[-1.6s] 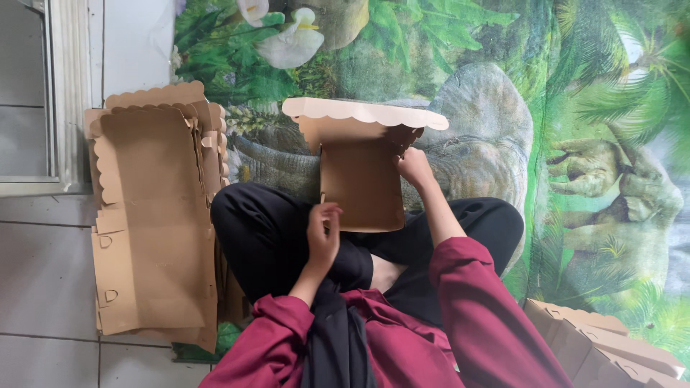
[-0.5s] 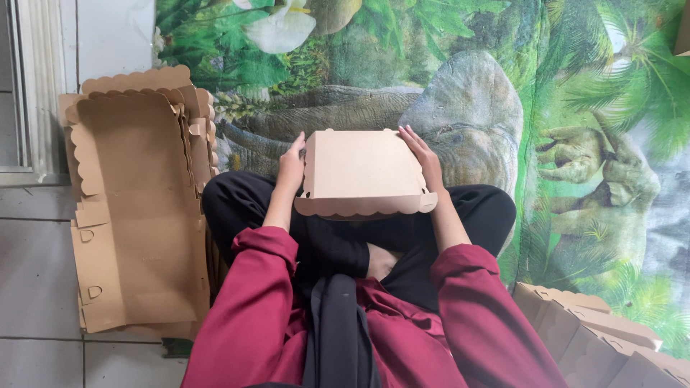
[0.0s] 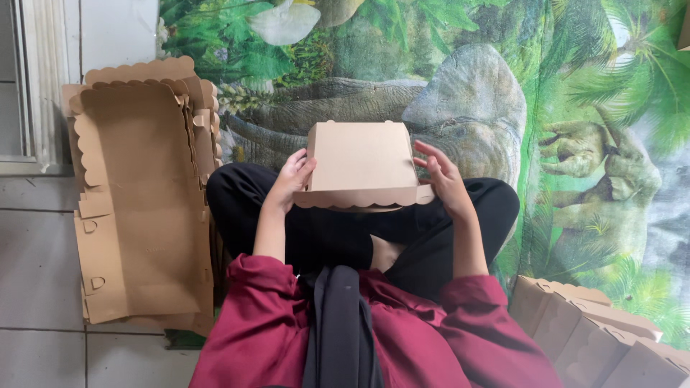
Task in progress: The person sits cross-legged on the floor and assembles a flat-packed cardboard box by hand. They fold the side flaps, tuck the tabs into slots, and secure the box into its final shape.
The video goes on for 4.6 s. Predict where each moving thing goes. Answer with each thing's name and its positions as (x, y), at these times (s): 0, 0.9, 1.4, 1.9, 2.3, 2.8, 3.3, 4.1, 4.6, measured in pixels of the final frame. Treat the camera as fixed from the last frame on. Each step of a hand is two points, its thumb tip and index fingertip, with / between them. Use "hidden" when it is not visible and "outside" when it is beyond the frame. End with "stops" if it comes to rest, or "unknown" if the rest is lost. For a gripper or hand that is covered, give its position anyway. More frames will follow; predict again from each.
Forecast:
brown cardboard box with scalloped lid: (361, 164) (386, 135) stops
left hand: (317, 158)/(305, 149) (373, 181)/(365, 175) (371, 176)/(370, 177) (364, 182)/(364, 187) (360, 175)/(363, 178) (372, 184)/(370, 192) (372, 193)/(369, 185) (370, 188)/(367, 183) (361, 185)/(358, 186)
right hand: (430, 156)/(418, 140) (429, 180)/(448, 181) (377, 199)/(394, 189) (382, 197)/(412, 182) (388, 195)/(415, 175) (376, 187)/(384, 185) (377, 188)/(380, 188) (378, 186)/(382, 184) (372, 191)/(377, 189)

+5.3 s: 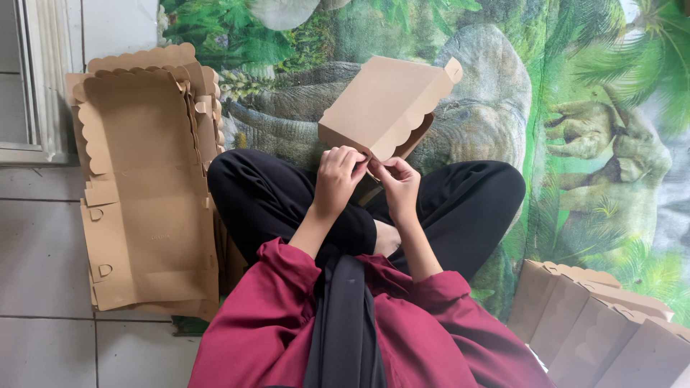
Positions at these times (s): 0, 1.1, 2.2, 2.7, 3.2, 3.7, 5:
left hand: (366, 159)/(361, 162) (363, 162)/(358, 163) (361, 169)/(360, 162) (369, 163)/(369, 157) (342, 157)/(342, 155) (356, 167)/(350, 160) (359, 161)/(346, 160)
right hand: (370, 161)/(376, 164) (368, 162)/(370, 161) (379, 163)/(383, 163) (375, 170)/(379, 170) (367, 170)/(368, 163) (365, 173)/(370, 170) (363, 171)/(360, 164)

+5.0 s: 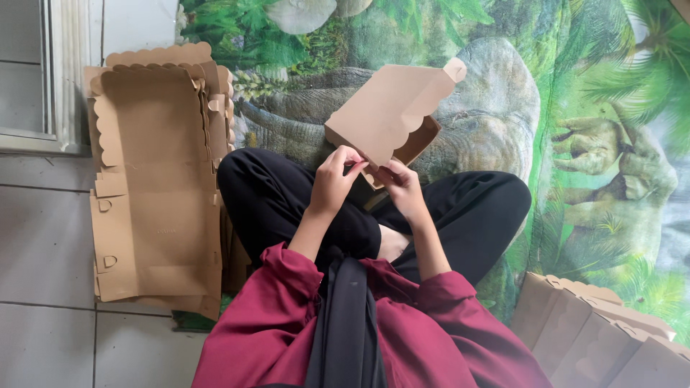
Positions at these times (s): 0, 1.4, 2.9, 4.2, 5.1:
brown cardboard box with scalloped lid: (390, 121) (398, 119) (395, 118) (376, 112) (370, 103)
left hand: (369, 164)/(357, 162) (376, 165)/(364, 165) (373, 163)/(373, 164) (325, 128)/(325, 124) (376, 163)/(373, 161)
right hand: (372, 173)/(370, 166) (381, 166)/(387, 164) (378, 172)/(383, 173) (429, 139)/(425, 135) (400, 145)/(397, 149)

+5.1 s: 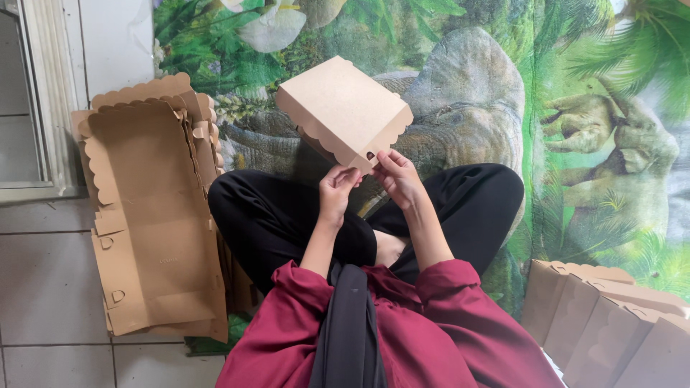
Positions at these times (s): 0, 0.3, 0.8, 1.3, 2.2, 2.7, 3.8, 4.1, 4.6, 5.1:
left hand: (359, 171)/(356, 170) (357, 170)/(352, 167) (354, 165)/(349, 161) (348, 164)/(343, 157) (346, 157)/(338, 157) (357, 160)/(353, 162) (360, 155)/(353, 157) (357, 158)/(352, 160) (363, 155)/(357, 159) (361, 160)/(357, 152)
right hand: (379, 151)/(377, 155) (375, 155)/(386, 147) (362, 162)/(361, 153) (360, 153)/(364, 151) (359, 157)/(361, 152) (366, 156)/(367, 154) (362, 157)/(363, 155) (361, 161)/(359, 157) (371, 154)/(370, 148) (371, 153)/(372, 150)

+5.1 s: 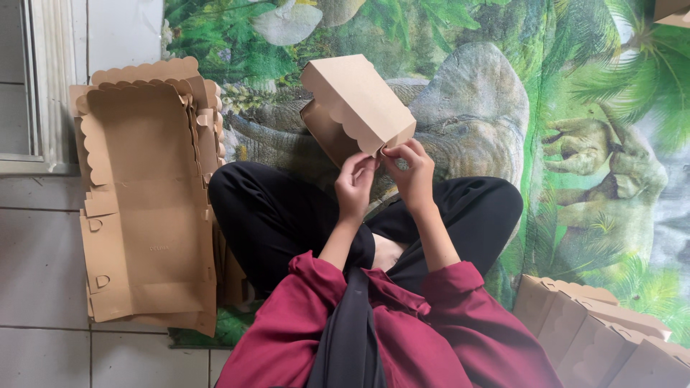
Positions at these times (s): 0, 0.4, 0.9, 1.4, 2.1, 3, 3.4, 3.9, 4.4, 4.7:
left hand: (372, 162)/(369, 154) (373, 157)/(371, 153) (368, 162)/(368, 161) (379, 161)/(374, 160) (375, 166)/(369, 162) (373, 174)/(371, 162) (373, 173)/(370, 166) (377, 163)/(375, 152) (376, 157)/(376, 155) (387, 146)/(384, 141)
right hand: (383, 156)/(385, 153) (380, 157)/(385, 154) (376, 157)/(382, 156) (389, 164)/(389, 163) (387, 170)/(393, 157) (386, 161)/(382, 167) (385, 165)/(377, 168) (389, 161)/(380, 162) (396, 154)/(395, 151) (404, 139)/(403, 139)

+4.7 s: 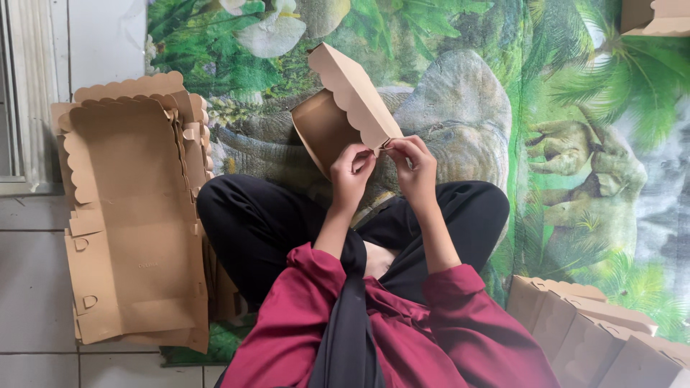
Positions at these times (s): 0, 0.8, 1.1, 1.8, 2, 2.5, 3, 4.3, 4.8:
brown cardboard box with scalloped lid: (346, 111) (348, 106) (349, 112) (353, 111) (358, 115) (356, 122) (358, 124) (359, 118) (354, 123)
left hand: (372, 155)/(370, 150) (372, 150)/(372, 153) (371, 153)/(371, 160) (361, 157)/(360, 158) (362, 168)/(359, 166) (353, 181)/(347, 179) (357, 186)/(344, 176) (355, 167)/(344, 160) (329, 153)/(305, 152)
right hand: (388, 148)/(387, 147) (384, 145)/(386, 146) (381, 151)/(382, 152) (374, 161)/(375, 150) (376, 172)/(382, 157) (354, 176)/(355, 173) (356, 181)/(354, 185) (363, 173)/(366, 175) (341, 177)/(345, 177)

